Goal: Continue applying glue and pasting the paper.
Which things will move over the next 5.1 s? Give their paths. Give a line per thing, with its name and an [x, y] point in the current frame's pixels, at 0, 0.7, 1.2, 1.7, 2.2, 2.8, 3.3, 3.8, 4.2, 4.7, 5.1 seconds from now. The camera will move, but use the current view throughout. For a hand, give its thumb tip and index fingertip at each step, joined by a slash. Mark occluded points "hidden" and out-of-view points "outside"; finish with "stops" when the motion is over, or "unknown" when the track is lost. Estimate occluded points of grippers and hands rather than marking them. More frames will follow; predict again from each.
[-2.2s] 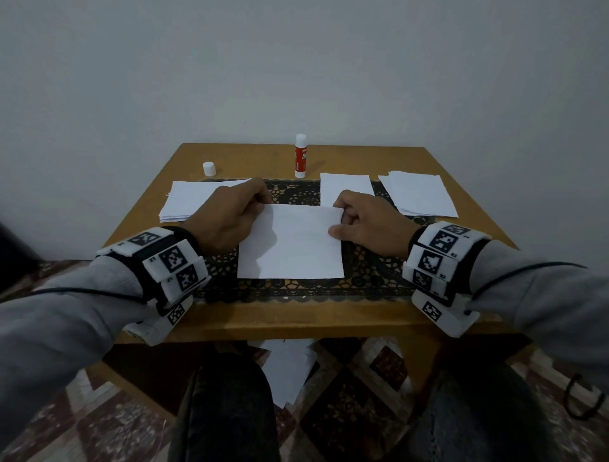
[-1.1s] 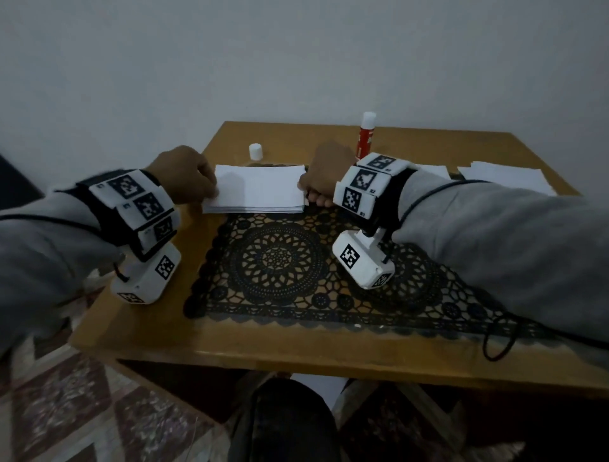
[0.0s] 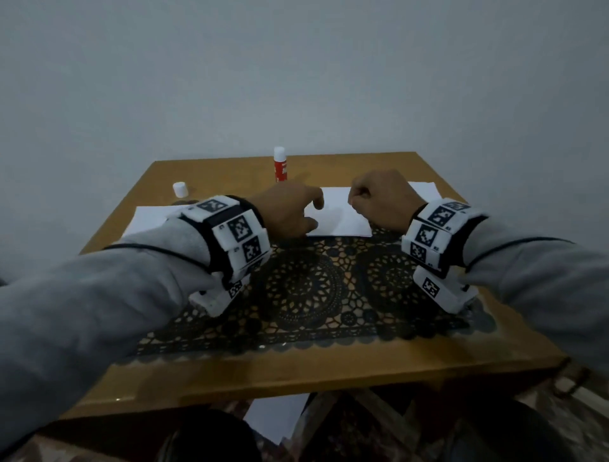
white paper sheet: [337, 211] [337, 211] [341, 209] [339, 212] [340, 212] [339, 213] [339, 213] [340, 213] [342, 212] [341, 205] [344, 201]
left hand: [318, 220]/[321, 202] [328, 222]/[328, 216] [320, 212]/[320, 213] [329, 213]/[327, 212] [332, 225]/[325, 220] [331, 225]/[325, 220] [332, 228]/[325, 221] [333, 216]/[327, 214] [332, 217]/[329, 217] [322, 200]/[322, 199] [322, 203]/[322, 205]
right hand: [357, 195]/[354, 204] [365, 203]/[365, 212] [363, 205]/[362, 212] [345, 225]/[348, 222] [347, 226]/[351, 221] [343, 234]/[348, 222] [344, 235]/[346, 221] [348, 225]/[348, 223] [350, 224]/[353, 226] [348, 230]/[359, 196] [348, 230]/[360, 199]

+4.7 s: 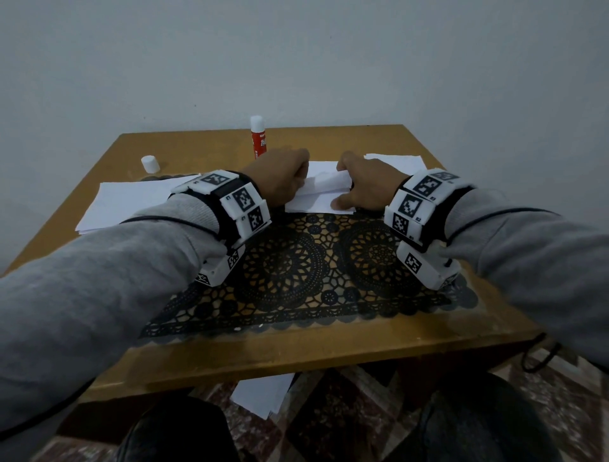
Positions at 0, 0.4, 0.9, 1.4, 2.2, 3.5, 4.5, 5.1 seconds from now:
white paper sheet: [322, 178] [324, 174] [290, 223] [277, 269] [273, 275] [268, 276] [269, 279] [280, 276]
red and white glue stick: [259, 140] [259, 140] [259, 140] [259, 140] [259, 140] [230, 222] [290, 226] [327, 215]
left hand: [303, 174]/[303, 173] [303, 176]/[302, 180] [232, 219]/[244, 222] [205, 249]/[224, 263] [235, 297]/[266, 262] [262, 322]/[263, 270] [259, 321]/[265, 272] [259, 286]/[273, 269]
right hand: [330, 206]/[342, 170] [330, 206]/[344, 173] [330, 206]/[344, 176] [332, 203]/[343, 177] [309, 158]/[319, 148] [222, 216]/[232, 221] [277, 222]/[294, 224] [313, 211]/[333, 209]

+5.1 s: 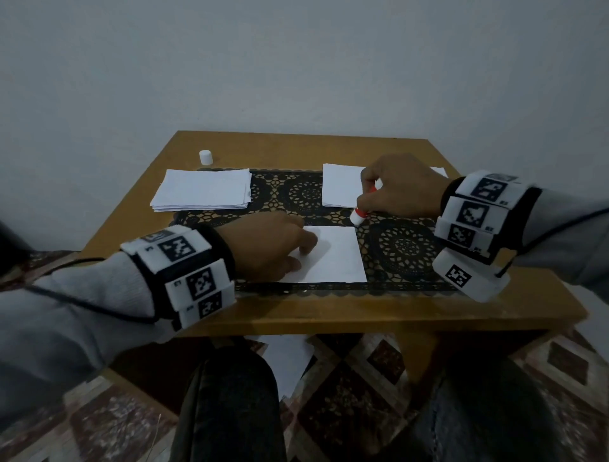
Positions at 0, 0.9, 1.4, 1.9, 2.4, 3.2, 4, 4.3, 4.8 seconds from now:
white paper sheet: [322, 254] [315, 256] [314, 255] [311, 252] [296, 236] [303, 253] [305, 254] [301, 244] [306, 251]
red and white glue stick: [364, 208] [356, 236] [360, 258] [374, 222] [366, 214] [331, 204] [335, 250] [337, 264] [359, 221]
left hand: [303, 261]/[314, 250] [308, 259]/[338, 230] [311, 273]/[335, 234] [308, 276]/[308, 227] [294, 217]/[313, 213] [302, 253]/[310, 218] [309, 260]/[313, 226] [316, 209]/[330, 187] [273, 223]/[298, 232]
right hand: [352, 203]/[369, 203] [340, 237]/[350, 238] [343, 253]/[353, 260] [364, 212]/[371, 223] [357, 204]/[364, 215] [324, 193]/[332, 198] [321, 244]/[333, 250] [319, 257]/[332, 265] [346, 212]/[359, 223]

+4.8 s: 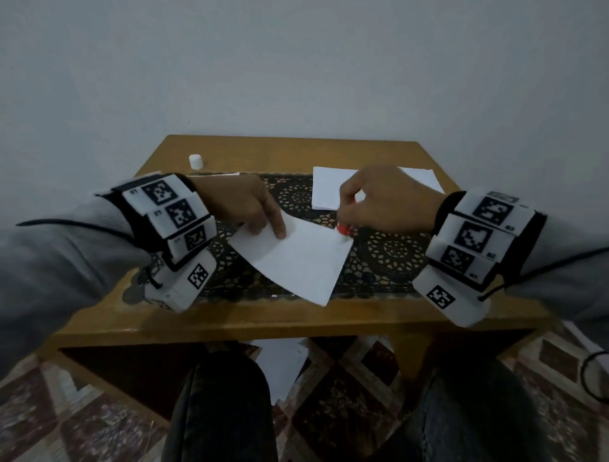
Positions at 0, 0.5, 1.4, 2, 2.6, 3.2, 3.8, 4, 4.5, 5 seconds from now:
white paper sheet: [295, 255] [298, 257] [295, 258] [297, 259] [291, 262] [289, 258] [308, 254] stops
red and white glue stick: [345, 225] [331, 221] [322, 260] [313, 176] [294, 150] stops
white paper sheet: [423, 178] [423, 178] [423, 178] [423, 178] [423, 178] [423, 178] [423, 178] [412, 177] stops
left hand: [261, 227]/[286, 236] [287, 250]/[275, 240] [289, 250]/[276, 240] [287, 251]/[276, 240] [271, 236]/[277, 236] [255, 220]/[272, 232] [268, 247]/[278, 242] [267, 249]/[277, 243] [269, 248]/[278, 243] [273, 245]/[279, 243]
right hand: [333, 216]/[346, 227] [324, 209]/[335, 220] [307, 252]/[317, 259] [323, 182]/[316, 188] [289, 166]/[299, 151] [349, 157]/[353, 155] [388, 200]/[401, 198] [391, 198]/[398, 196] [404, 193]/[407, 199] [420, 189]/[415, 194]

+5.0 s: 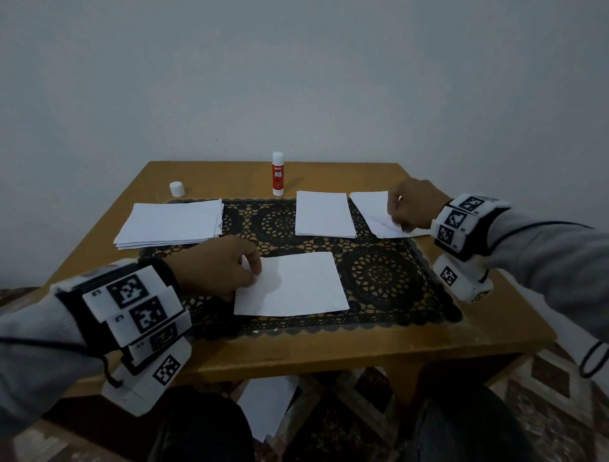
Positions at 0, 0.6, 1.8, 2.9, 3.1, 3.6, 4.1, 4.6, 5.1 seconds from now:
white paper sheet: [383, 211] [392, 213] [310, 216] [236, 226] [234, 223] [248, 222] [272, 240] [272, 274] [282, 288]
white paper sheet: hidden hidden hidden [317, 210] [319, 207] [387, 206] [385, 210] [383, 216] [383, 216]
left hand: [255, 275]/[261, 273] [257, 274]/[263, 271] [281, 225]/[267, 198] [213, 214]/[206, 199] [211, 215]/[204, 199] [224, 212]/[219, 197] [240, 229]/[254, 214] [246, 253]/[229, 264] [248, 272]/[227, 282]
right hand: [401, 212]/[397, 217] [405, 195]/[397, 210] [343, 178]/[332, 169] [327, 228]/[333, 230] [344, 204]/[347, 204] [408, 186]/[403, 187] [327, 208]/[329, 219] [319, 264]/[332, 263] [325, 271]/[341, 276]

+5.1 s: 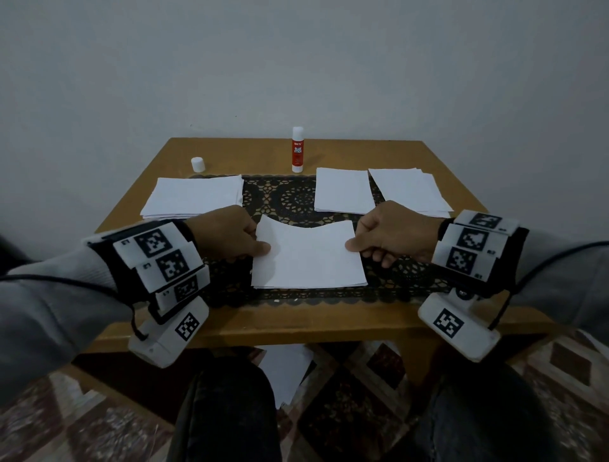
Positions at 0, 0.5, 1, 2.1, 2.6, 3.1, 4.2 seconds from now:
white paper sheet: [307, 254] [308, 259] [305, 259] [309, 260] [309, 260] [321, 258] [303, 260]
left hand: [269, 245]/[249, 253] [273, 252]/[249, 250] [285, 282]/[282, 236] [286, 281]/[282, 235] [286, 280]/[283, 237] [327, 283]/[316, 236] [280, 282]/[279, 236]
right hand: [346, 246]/[362, 251] [344, 253]/[364, 248] [324, 280]/[328, 229] [351, 269]/[334, 234] [352, 272]/[332, 237] [333, 273]/[328, 227] [329, 275]/[321, 235]

